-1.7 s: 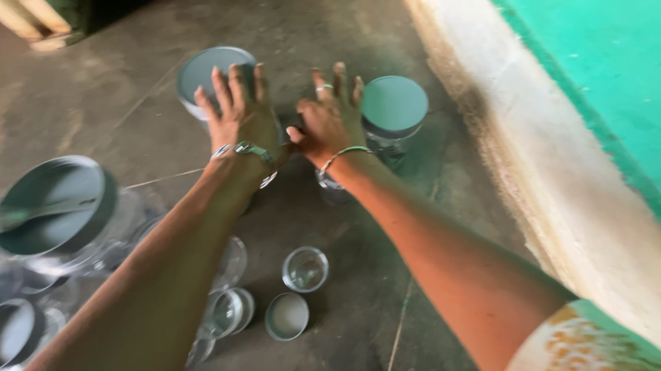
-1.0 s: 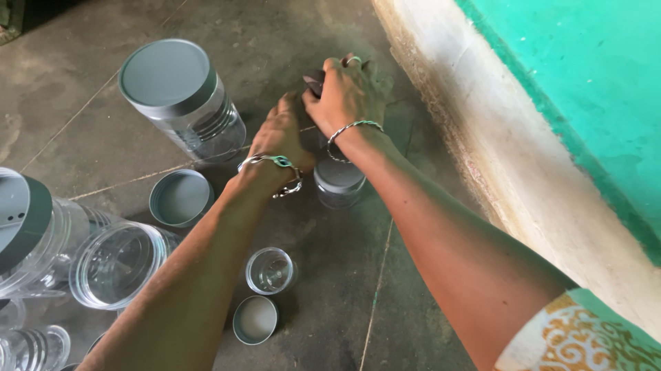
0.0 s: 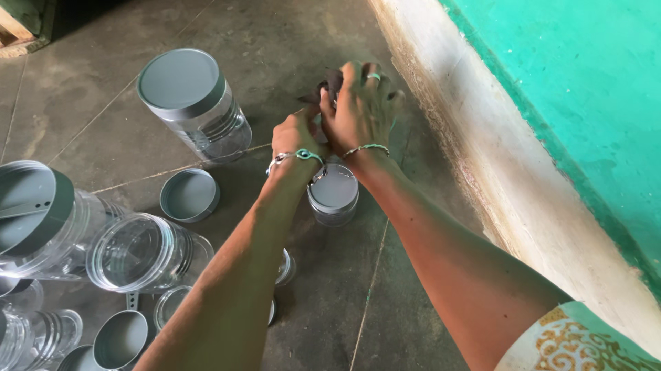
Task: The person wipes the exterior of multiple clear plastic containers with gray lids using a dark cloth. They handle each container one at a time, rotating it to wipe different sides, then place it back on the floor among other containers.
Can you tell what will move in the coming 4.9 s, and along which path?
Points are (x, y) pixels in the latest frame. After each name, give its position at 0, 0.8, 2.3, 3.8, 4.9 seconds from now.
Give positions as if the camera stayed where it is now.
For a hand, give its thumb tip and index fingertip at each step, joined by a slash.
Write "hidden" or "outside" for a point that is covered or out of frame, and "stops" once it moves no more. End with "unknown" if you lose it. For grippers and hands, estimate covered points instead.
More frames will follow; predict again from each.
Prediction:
dark cloth: (328, 87) outside outside outside outside
medium clear plastic jar: (328, 122) outside outside outside outside
medium gray lid: (362, 93) (38, 158) outside outside outside
left hand: (334, 147)/(320, 111) (119, 266)/outside outside outside outside
right hand: (323, 92)/(345, 71) outside outside outside outside

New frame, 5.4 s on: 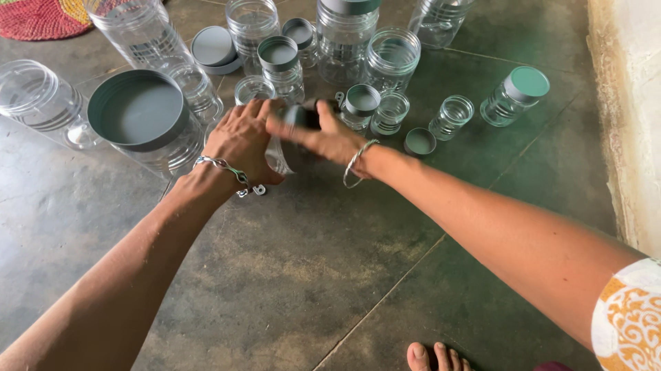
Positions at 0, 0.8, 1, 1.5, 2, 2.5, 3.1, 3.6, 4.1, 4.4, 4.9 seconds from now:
dark cloth: (313, 111) (291, 94) (320, 96) (321, 108) (260, 40) (299, 21) (240, 15) (254, 34) (254, 37) (248, 48) (240, 65)
medium clear plastic jar: (271, 146) (237, 119) (242, 116) (252, 100) (245, 95) (255, 94) (253, 106) (287, 106) (286, 89) (288, 103) (274, 88)
medium gray lid: (299, 137) (307, 136) (318, 132) (311, 165) (297, 162) stops
left hand: (279, 183)/(276, 101) (273, 136)/(278, 103) (275, 140)/(286, 95) (290, 88)/(208, 25) (248, 72)/(214, 28) (208, 14)/(207, 60) (220, 33)/(244, 58) (230, 8)/(258, 50) outside/(263, 43) (213, 0)/(258, 40) outside/(242, 56)
right hand: (280, 131)/(308, 104) (298, 176)/(306, 93) (300, 171)/(334, 91) (291, 164)/(319, 114) (245, 78)/(271, 64) (240, 42)/(246, 40) (229, 82)/(243, 54) (262, 22)/(265, 33) (243, 53)/(253, 37) (241, 27)/(238, 4) (237, 130)/(248, 22)

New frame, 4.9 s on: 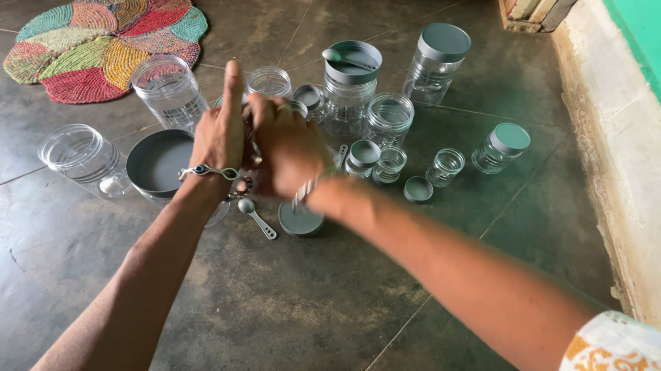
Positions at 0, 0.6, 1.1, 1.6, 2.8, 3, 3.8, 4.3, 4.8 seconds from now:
dark cloth: (251, 139) (275, 110) (259, 88) (307, 73) (288, 90) (256, 169) (274, 157) (273, 226) (287, 188)
medium clear plastic jar: (279, 155) (277, 138) (272, 135) (256, 114) (274, 143) (268, 139) (259, 159) (260, 210) (255, 220)
left hand: (220, 74)/(251, 130) (247, 89)/(257, 123) (218, 105)/(254, 109) (293, 149)/(285, 110) (294, 179)/(244, 113) (284, 190)/(255, 102) (258, 211)/(254, 121) (270, 253)/(241, 169) (259, 253)/(251, 193)
right hand: (247, 192)/(258, 106) (270, 167)/(266, 111) (253, 100)/(266, 95) (300, 71)/(298, 86) (287, 80)/(292, 83) (257, 181)/(275, 168) (278, 195)/(274, 180) (289, 227)/(277, 231) (292, 175)/(297, 176)

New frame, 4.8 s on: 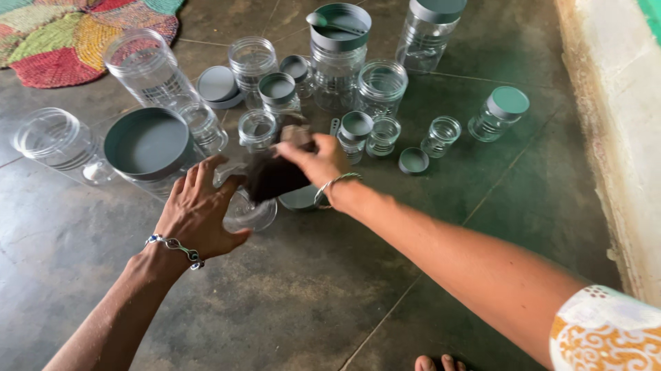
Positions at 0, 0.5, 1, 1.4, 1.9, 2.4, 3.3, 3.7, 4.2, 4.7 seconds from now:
dark cloth: (279, 167) (336, 177) (340, 178) (352, 129) (260, 114) (234, 142) (232, 111) (279, 128) (248, 119) (259, 88)
medium clear plastic jar: (243, 201) (257, 198) stops
medium gray lid: (299, 197) (295, 180) (309, 181) (324, 150) (259, 121) (236, 124) (236, 128) (256, 136) (245, 140) (254, 132)
left hand: (252, 234)/(241, 173) (316, 215)/(312, 168) (321, 208)/(301, 161) (344, 180)/(320, 135) (226, 105)/(276, 110) (195, 94)/(258, 111) (200, 87)/(249, 100) (232, 96)/(272, 116) (211, 109)/(241, 116) (221, 109)/(247, 108)
right hand: (283, 153)/(289, 154) (338, 168)/(339, 170) (342, 169)/(342, 177) (374, 114)/(354, 120) (259, 138)/(256, 126) (267, 154)/(240, 152) (234, 103)/(223, 101) (275, 120)/(260, 104) (270, 162)/(242, 125) (260, 109)/(257, 92)

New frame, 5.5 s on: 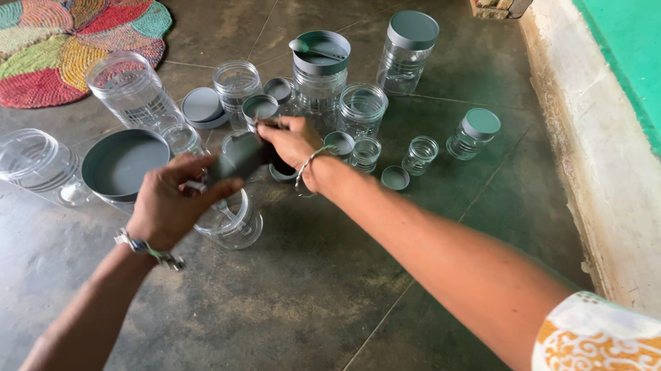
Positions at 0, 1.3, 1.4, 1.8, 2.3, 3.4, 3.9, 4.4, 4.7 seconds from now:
dark cloth: (277, 149) (372, 60) (400, 60) (440, 45) (503, 39) (465, 83) (462, 111) (466, 105) (459, 117)
medium gray lid: (241, 158) (271, 180) stops
small clear plastic jar: (467, 143) (467, 143) (467, 143) (467, 143) (467, 143) (467, 143) (462, 132) (449, 121) (437, 136)
small gray lid: (481, 124) (481, 124) (481, 124) (481, 124) (481, 124) (481, 124) (475, 122) (475, 106) (472, 120)
large clear jar with gray lid: (406, 53) (406, 53) (406, 53) (406, 53) (406, 53) (381, 59) (400, 65) (414, 63) (414, 63)
left hand: (232, 190)/(224, 158) (329, 84)/(305, 47) (343, 72)/(318, 34) (389, 73)/(366, 40) (411, 56)/outside (381, 30)/(348, 17) (415, 79)/(379, 38) (451, 139)/(458, 78) (442, 166)/(430, 133)
right hand: (258, 126)/(259, 131) (388, 28)/(378, 41) (419, 25)/(412, 36) (434, 27)/(447, 32) (497, 33)/(507, 37) (460, 79)/(468, 79) (443, 136)/(471, 103) (447, 103)/(450, 95) (450, 105)/(459, 114)

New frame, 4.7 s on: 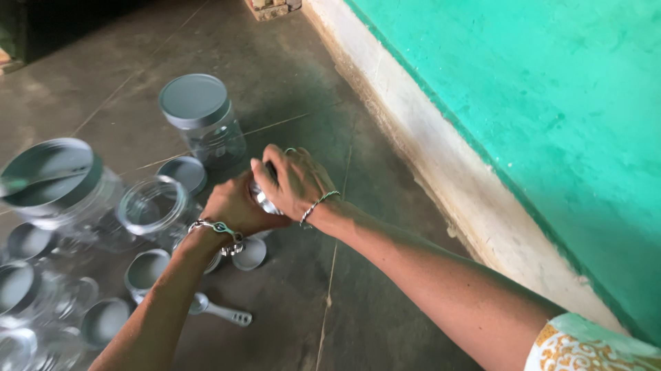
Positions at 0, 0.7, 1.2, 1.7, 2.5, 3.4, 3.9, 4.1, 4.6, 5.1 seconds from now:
dark cloth: (271, 170) (138, 258) (69, 305) (161, 328) (137, 317) (65, 253) (76, 264) (25, 301) (141, 304) (65, 269)
small clear plastic jar: (262, 196) (100, 303) (32, 351) (76, 325) (94, 311) (68, 293) (89, 270) (79, 281) (54, 322) (87, 270)
small gray lid: (277, 180) (114, 276) (64, 340) (165, 348) outside stops
left hand: (285, 220)/(260, 185) (144, 315)/(97, 270) outside/(71, 311) (87, 330)/(77, 274) (49, 245)/(81, 279) (39, 231)/(75, 264) (41, 242)/(72, 252) (20, 245)/(80, 243) outside/(49, 275) (37, 225)/(89, 239)
right hand: (253, 166)/(270, 165) (79, 278)/(146, 264) outside/(39, 295) outside/(173, 308) (64, 294)/(91, 286) (55, 343)/(47, 291) (82, 291)/(41, 221) (98, 333)/outside (48, 339)/(91, 292) (98, 324)/outside

